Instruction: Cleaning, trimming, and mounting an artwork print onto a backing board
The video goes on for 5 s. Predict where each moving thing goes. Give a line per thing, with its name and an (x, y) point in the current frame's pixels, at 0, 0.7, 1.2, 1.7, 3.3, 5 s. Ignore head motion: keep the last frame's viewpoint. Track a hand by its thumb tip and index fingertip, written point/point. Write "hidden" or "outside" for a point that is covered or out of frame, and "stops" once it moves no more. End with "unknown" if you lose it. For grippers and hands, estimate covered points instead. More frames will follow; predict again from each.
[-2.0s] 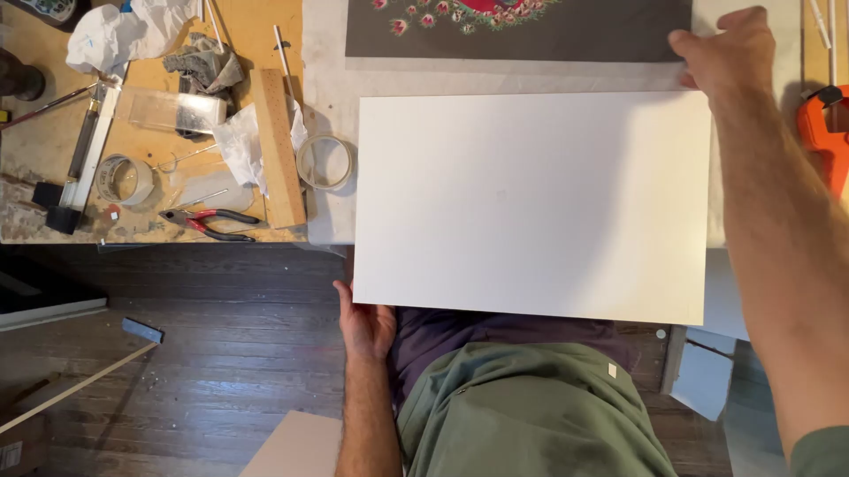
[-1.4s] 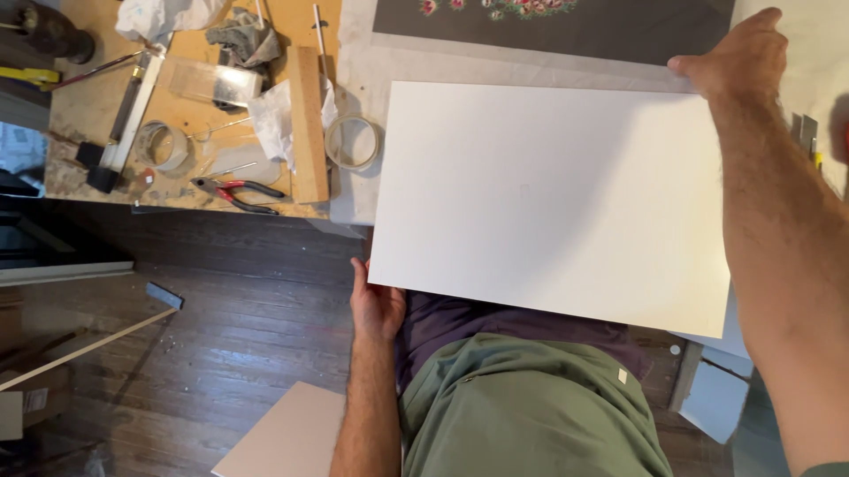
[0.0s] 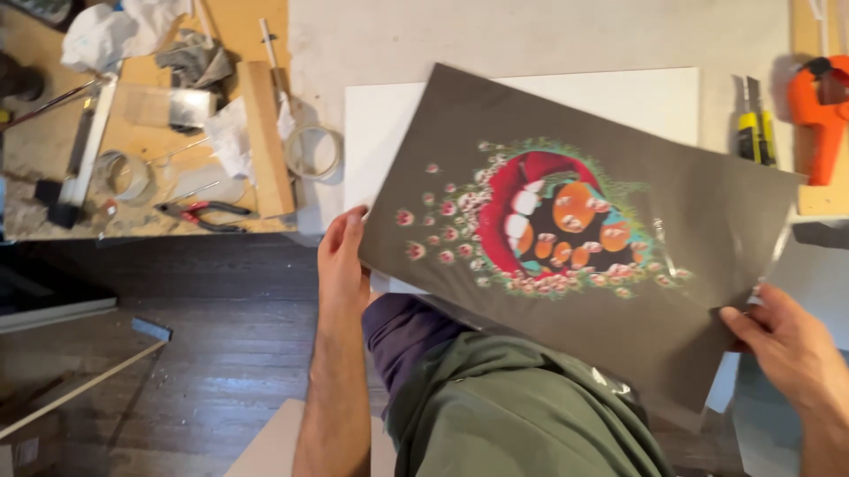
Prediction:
dark art print of red lips and skulls: (570, 232) (576, 200) (544, 202) (573, 199) (568, 200) (542, 209)
clear plastic sleeve: (570, 238) (574, 206) (547, 206) (571, 205) (566, 205) hidden
left hand: (354, 216)/(365, 210) (386, 197)/(380, 206) (385, 209)/(372, 213) (388, 205)/(374, 189) (369, 193)/(376, 194) (364, 190)/(365, 193)
right hand: (728, 310)/(722, 294) (741, 256)/(754, 260) (727, 249)/(755, 240) (741, 247)/(760, 239) (730, 243)/(746, 239) unknown

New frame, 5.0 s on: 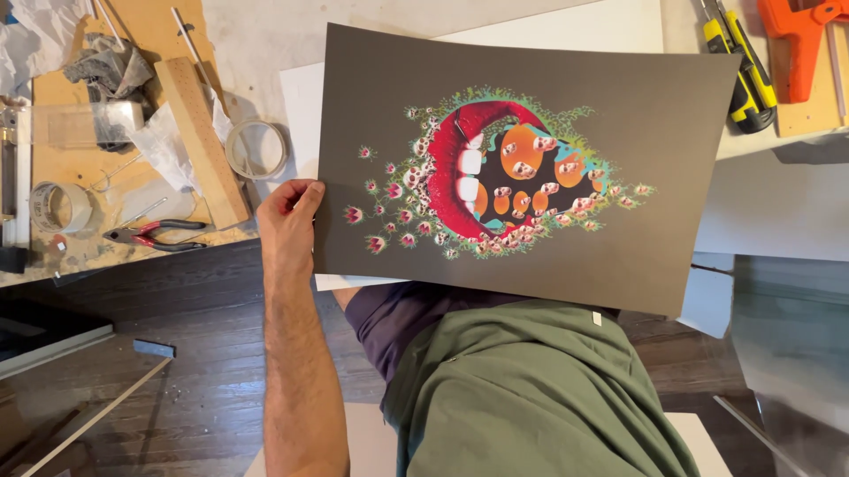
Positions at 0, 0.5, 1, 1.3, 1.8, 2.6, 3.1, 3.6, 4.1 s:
dark art print of red lips and skulls: (512, 172) (480, 154) (500, 150) (495, 147) (485, 154) (478, 152) (484, 145) stops
left hand: (317, 184)/(319, 187) (293, 215)/(294, 208) (339, 296)/(298, 256) (332, 290)/(308, 261) (332, 289)/(311, 263) (295, 280)/(288, 262) (272, 88)/(275, 54) (262, 83)/(291, 57) (273, 73)/(293, 70)

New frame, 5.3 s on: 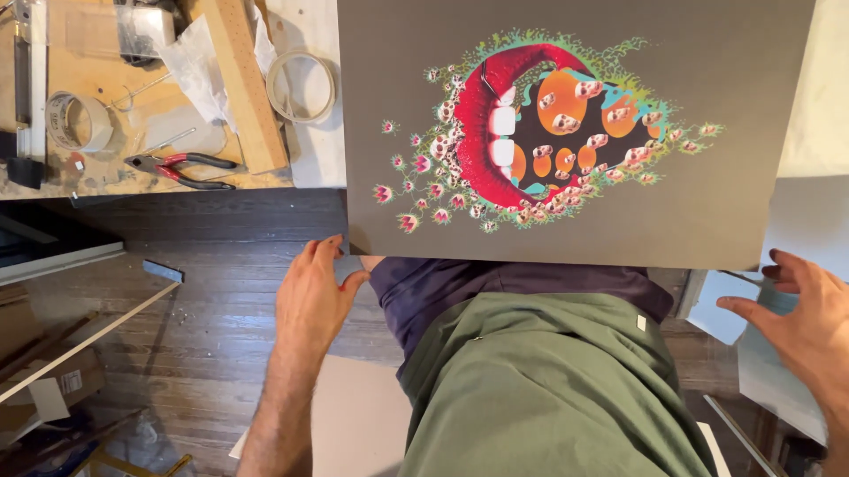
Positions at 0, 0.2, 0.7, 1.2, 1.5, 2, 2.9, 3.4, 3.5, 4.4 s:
dark art print of red lips and skulls: (560, 126) (560, 126) (561, 124) (562, 125) (565, 123) (565, 108) (561, 110) (562, 115) (560, 115) (551, 126)
left hand: (363, 274)/(337, 242) (367, 262)/(343, 240) (358, 255)/(343, 239) (358, 258)/(342, 239) (343, 237)/(339, 213) (486, 156)/(493, 155) (493, 164)/(496, 151) (440, 183)/(425, 155) (379, 210)/(348, 172) (371, 257)/(347, 220)
right hand: (725, 301)/(777, 254) (727, 291)/(764, 259) (735, 277)/(759, 260) (743, 276)/(761, 260) (773, 242)/(784, 220) (567, 150)/(571, 147) (562, 147)/(532, 117) (677, 138)/(682, 109) (769, 178)/(797, 136) (725, 278)/(778, 230)

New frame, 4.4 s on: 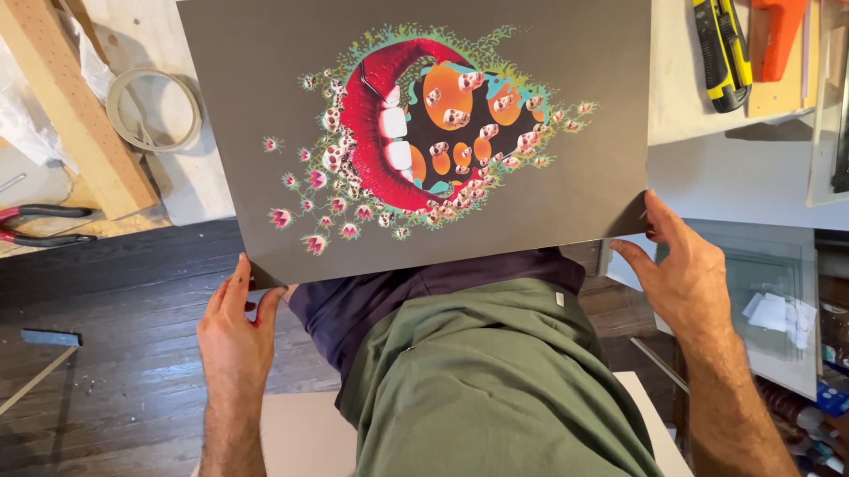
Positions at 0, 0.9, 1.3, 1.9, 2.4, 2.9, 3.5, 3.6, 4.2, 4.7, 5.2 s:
left hand: (279, 291)/(242, 256) (270, 293)/(245, 254) (253, 280)/(260, 271) (255, 279)/(259, 270) (254, 279)/(259, 269) (255, 279)/(259, 269) (256, 280)/(260, 269) (257, 279)/(261, 269) (260, 278)/(261, 270) (255, 279)/(243, 261) (253, 279)/(242, 262)
right hand: (617, 248)/(651, 197) (635, 231)/(655, 199) (643, 216)/(637, 228) (635, 217)/(634, 227) (633, 217)/(633, 224) (635, 216)/(633, 222) (634, 215)/(634, 222) (634, 215)/(634, 221) (637, 217)/(633, 224) (641, 213)/(643, 213) (642, 211)/(646, 211)

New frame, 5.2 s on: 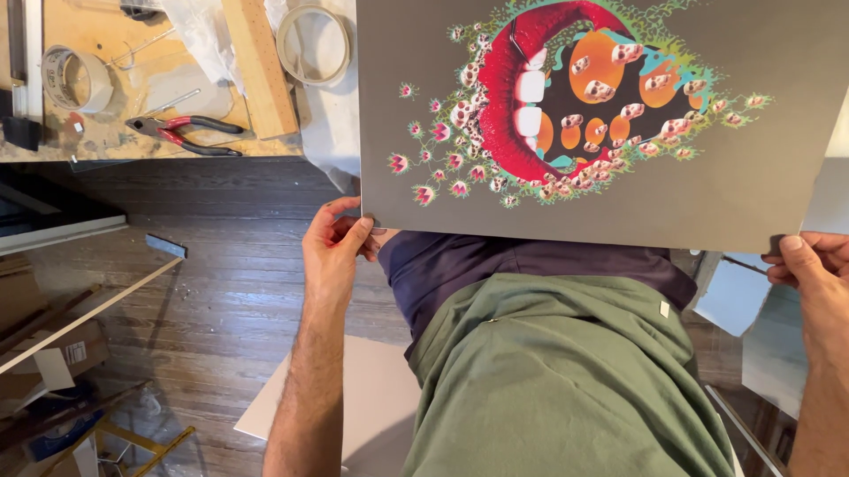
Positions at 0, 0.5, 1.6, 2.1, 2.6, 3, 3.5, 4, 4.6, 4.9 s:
left hand: (367, 221)/(361, 203) (370, 223)/(363, 205) (371, 221)/(365, 206) (368, 222)/(362, 206) (394, 184)/(397, 170) (463, 141)/(483, 114) (392, 124)/(391, 93) (486, 154)/(510, 131) (500, 155)/(515, 142) (526, 187)/(511, 139)

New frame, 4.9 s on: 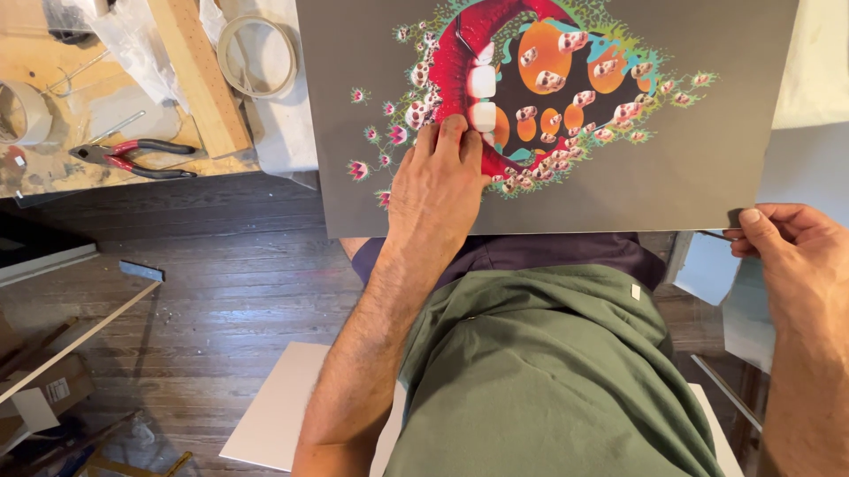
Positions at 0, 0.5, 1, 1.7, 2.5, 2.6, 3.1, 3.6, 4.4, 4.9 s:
left hand: (488, 182)/(467, 135) (476, 167)/(468, 140) (462, 157)/(468, 139) (462, 158)/(467, 134) (421, 157)/(412, 142) (352, 171)/(345, 155) (326, 233)/(328, 219) (328, 231)/(327, 214) (493, 150)/(497, 104) (506, 145)/(525, 100)
right hand: (752, 208)/(751, 212) (549, 172)/(543, 125) (531, 143)/(512, 97) (516, 139)/(485, 100) (498, 151)/(498, 89) (499, 153)/(498, 90) (502, 149)/(499, 91) (502, 148)/(500, 90) (511, 133)/(498, 84) (663, 143)/(687, 101)

